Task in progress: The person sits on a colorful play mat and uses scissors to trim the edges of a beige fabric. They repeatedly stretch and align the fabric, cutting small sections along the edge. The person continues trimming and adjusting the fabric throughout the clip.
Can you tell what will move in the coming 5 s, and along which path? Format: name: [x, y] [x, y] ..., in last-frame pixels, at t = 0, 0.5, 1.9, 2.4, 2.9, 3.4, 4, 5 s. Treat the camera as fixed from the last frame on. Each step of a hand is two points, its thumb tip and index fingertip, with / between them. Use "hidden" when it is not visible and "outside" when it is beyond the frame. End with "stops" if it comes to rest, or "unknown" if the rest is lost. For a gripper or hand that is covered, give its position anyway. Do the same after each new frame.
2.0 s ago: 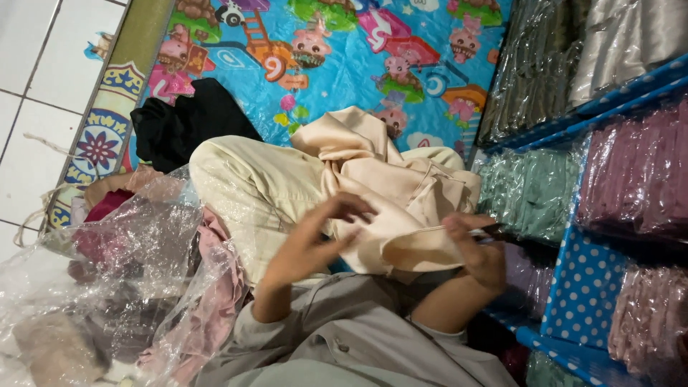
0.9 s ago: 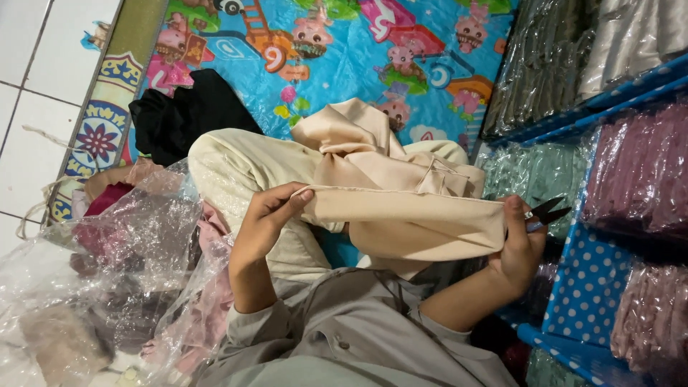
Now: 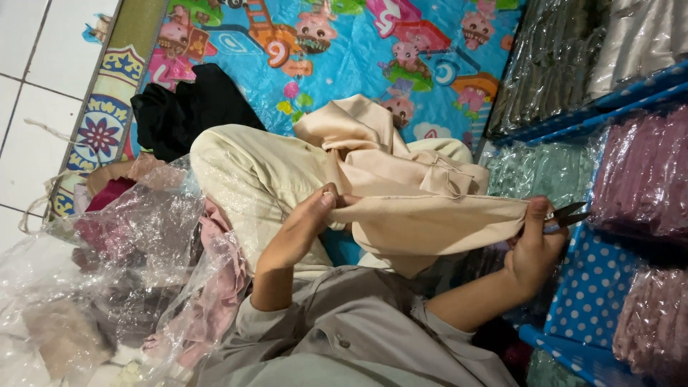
small black-bladed thread scissors: [559, 219] [562, 225] [414, 217] [410, 214] [407, 215] [430, 220] [471, 228] [460, 232]
left hand: [329, 196]/[336, 213] [363, 218]/[327, 217] [383, 220]/[353, 231] [381, 218]/[354, 230] [380, 218]/[355, 229] [380, 225]/[359, 227] [351, 212]/[361, 210] [381, 243]/[384, 235]
right hand: [541, 200]/[525, 213] [543, 206]/[524, 219] [406, 221]/[418, 203] [402, 218]/[415, 206] [402, 219]/[410, 210] [389, 226]/[397, 209] [431, 221]/[438, 219] [422, 230]/[424, 228]

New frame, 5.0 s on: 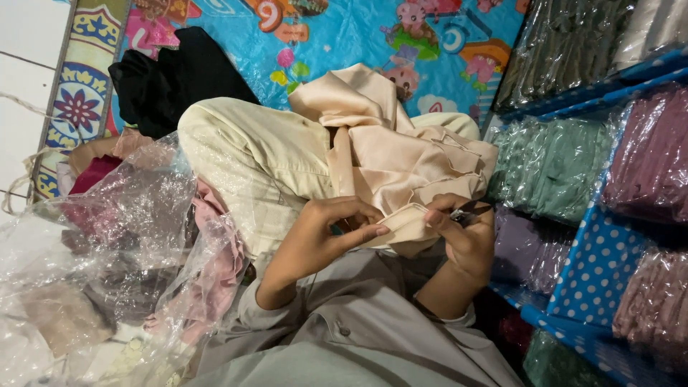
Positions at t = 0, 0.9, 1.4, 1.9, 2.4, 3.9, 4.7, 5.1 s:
beige satin fabric: [396, 161] [394, 168] [394, 169] [394, 169] [395, 170] [393, 174] [393, 180] [385, 182]
small black-bladed thread scissors: [464, 213] [519, 197] [561, 195] [584, 200] [592, 202] [540, 194] [604, 214] [624, 218]
left hand: [384, 227]/[387, 218] [367, 231]/[364, 234] [365, 248]/[354, 248] [363, 251]/[355, 249] [353, 248]/[340, 238] [335, 204]/[339, 201] [262, 157]/[260, 159] [260, 205]/[244, 229]
right hand: [425, 211]/[427, 209] [487, 187]/[485, 203] [538, 180]/[529, 191] [563, 184]/[537, 196] [587, 184]/[557, 199] [491, 212]/[514, 219] [572, 216]/[574, 229] [604, 216]/[607, 223]

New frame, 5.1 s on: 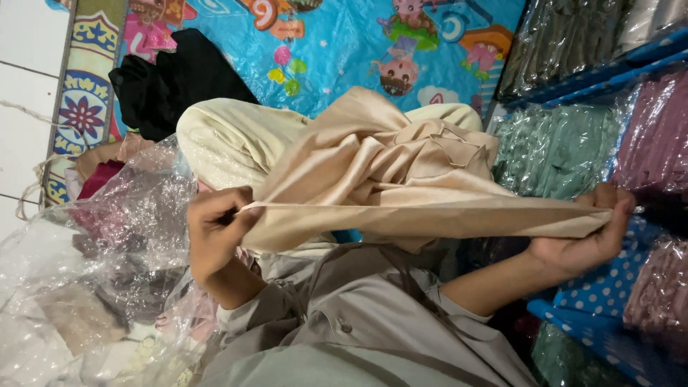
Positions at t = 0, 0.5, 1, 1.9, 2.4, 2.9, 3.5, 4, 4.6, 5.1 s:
beige satin fabric: [387, 175] [384, 179] [399, 174] [398, 180] [405, 193] [399, 198] [397, 198] [389, 192] [401, 199] [391, 195]
small black-bladed thread scissors: [639, 205] [630, 203] [502, 205] [521, 206] [607, 203] [597, 187] [594, 184] [525, 176] [509, 183] [624, 171]
left hand: [261, 202]/[246, 226] [238, 215]/[216, 230] [367, 222]/[357, 226] [321, 201]/[316, 187] [239, 184]/[242, 182] [234, 204]/[222, 219] [239, 201]/[228, 223] [286, 213]/[283, 232] [340, 232]/[325, 236] [235, 217]/[230, 233]
right hand: [618, 204]/[620, 210] [600, 186]/[600, 201] [495, 179]/[504, 168] [471, 202]/[496, 219] [555, 202]/[565, 219] [546, 187]/[558, 212] [543, 187]/[556, 204] [493, 167]/[512, 151] [459, 187]/[489, 199] [580, 160]/[583, 177]

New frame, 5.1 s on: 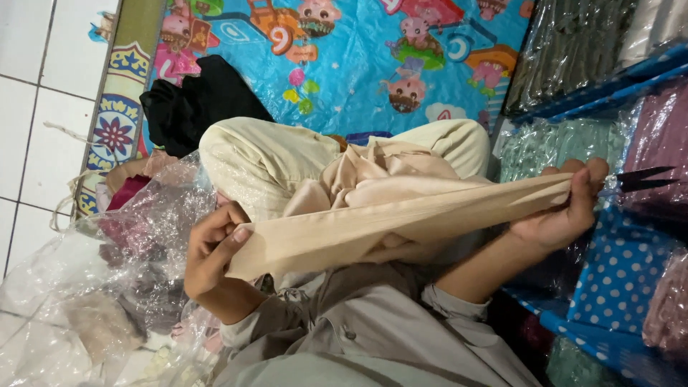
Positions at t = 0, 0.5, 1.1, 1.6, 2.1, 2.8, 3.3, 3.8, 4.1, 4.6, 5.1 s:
beige satin fabric: [393, 206] [392, 204] [392, 197] [401, 196] [408, 195] [385, 186] [379, 189] [359, 183] [377, 189] stops
small black-bladed thread scissors: [627, 182] [611, 177] [456, 206] [543, 186] [601, 220] [636, 197] [631, 191] [506, 211] [579, 216] [613, 204] [604, 190]
left hand: [244, 228]/[239, 243] [280, 229]/[280, 241] [371, 235]/[366, 234] [328, 229]/[329, 237] [290, 212]/[303, 191] [204, 211]/[226, 210] [180, 188]/[194, 208] [405, 244]/[403, 212] [392, 251]/[383, 245] [370, 246]/[356, 251] [368, 250]/[360, 250]
right hand: [582, 171]/[587, 189] [563, 173]/[575, 176] [413, 220]/[448, 219] [482, 190]/[519, 202] [534, 230]/[560, 228] [615, 186]/[604, 196] [603, 187]/[600, 195] [461, 226]/[496, 224] [521, 230]/[546, 227] [556, 217]/[569, 220] [547, 193]/[560, 205]

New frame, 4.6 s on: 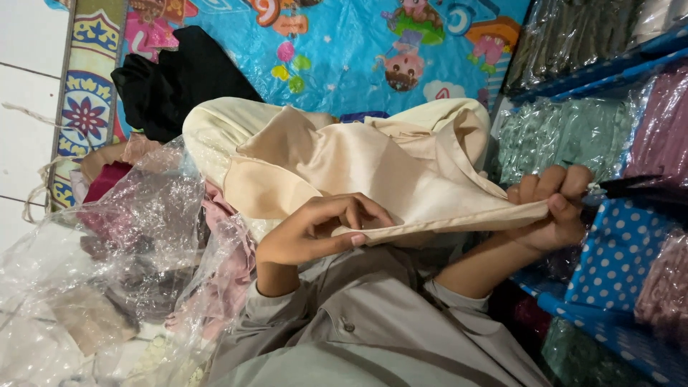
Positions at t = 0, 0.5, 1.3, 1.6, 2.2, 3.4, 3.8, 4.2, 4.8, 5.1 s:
beige satin fabric: [371, 175] [370, 177] [375, 179] [377, 180] [378, 178] [373, 173] [376, 174] [392, 173] [404, 178] [403, 179]
small black-bladed thread scissors: [609, 188] [601, 174] [607, 165] [608, 164] [599, 161] [475, 193] [485, 188] [518, 189] [553, 188] [556, 186]
left hand: [364, 236]/[350, 241] [362, 240]/[354, 240] [361, 242]/[358, 237] [356, 240]/[354, 238] [348, 243]/[348, 243] [367, 227]/[360, 217] [361, 240]/[337, 235] [345, 213]/[333, 202] [347, 188]/[337, 164] [344, 188]/[338, 141]
right hand: [552, 201]/[564, 204] [544, 177]/[555, 189] [559, 162]/[568, 180] [565, 160]/[572, 175] [561, 151]/[567, 164] [429, 210]/[462, 210] [446, 204]/[477, 206] [474, 200]/[505, 207] [509, 199]/[530, 206] [510, 196]/[532, 204]

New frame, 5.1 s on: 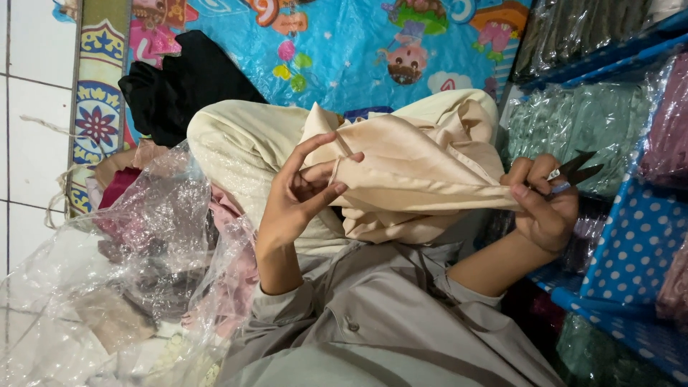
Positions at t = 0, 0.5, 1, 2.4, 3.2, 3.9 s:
beige satin fabric: [404, 174] [403, 172] [394, 162] [412, 139] [334, 35] [335, 50]
small black-bladed thread scissors: [565, 176] [562, 164] [450, 167] [617, 35] [488, 30] [351, 105]
left hand: [344, 186]/[336, 138] [342, 183]/[341, 141] [383, 195]/[378, 161] [273, 194]/[265, 204] [177, 118]/[219, 100] [277, 167]/[265, 168]
right hand: [518, 188]/[540, 196] [515, 173]/[540, 185] [402, 178]/[447, 184] [574, 27]/[601, 10] [448, 26]/[481, 1] [328, 107]/[338, 114]

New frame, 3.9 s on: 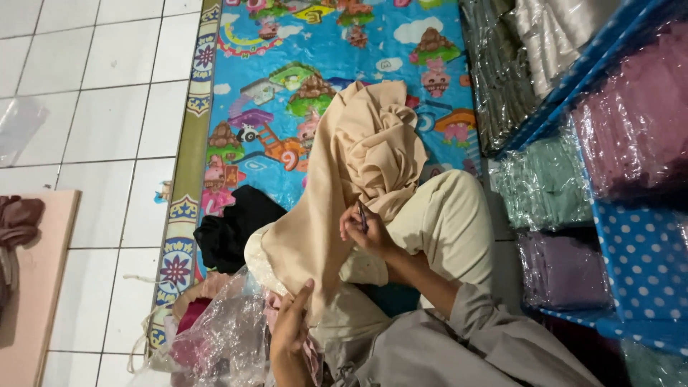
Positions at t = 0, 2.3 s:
beige satin fabric: [342, 183] [316, 219]
small black-bladed thread scissors: [362, 217] [485, 118]
right hand: [345, 223]/[354, 226] [448, 135]/[451, 148]

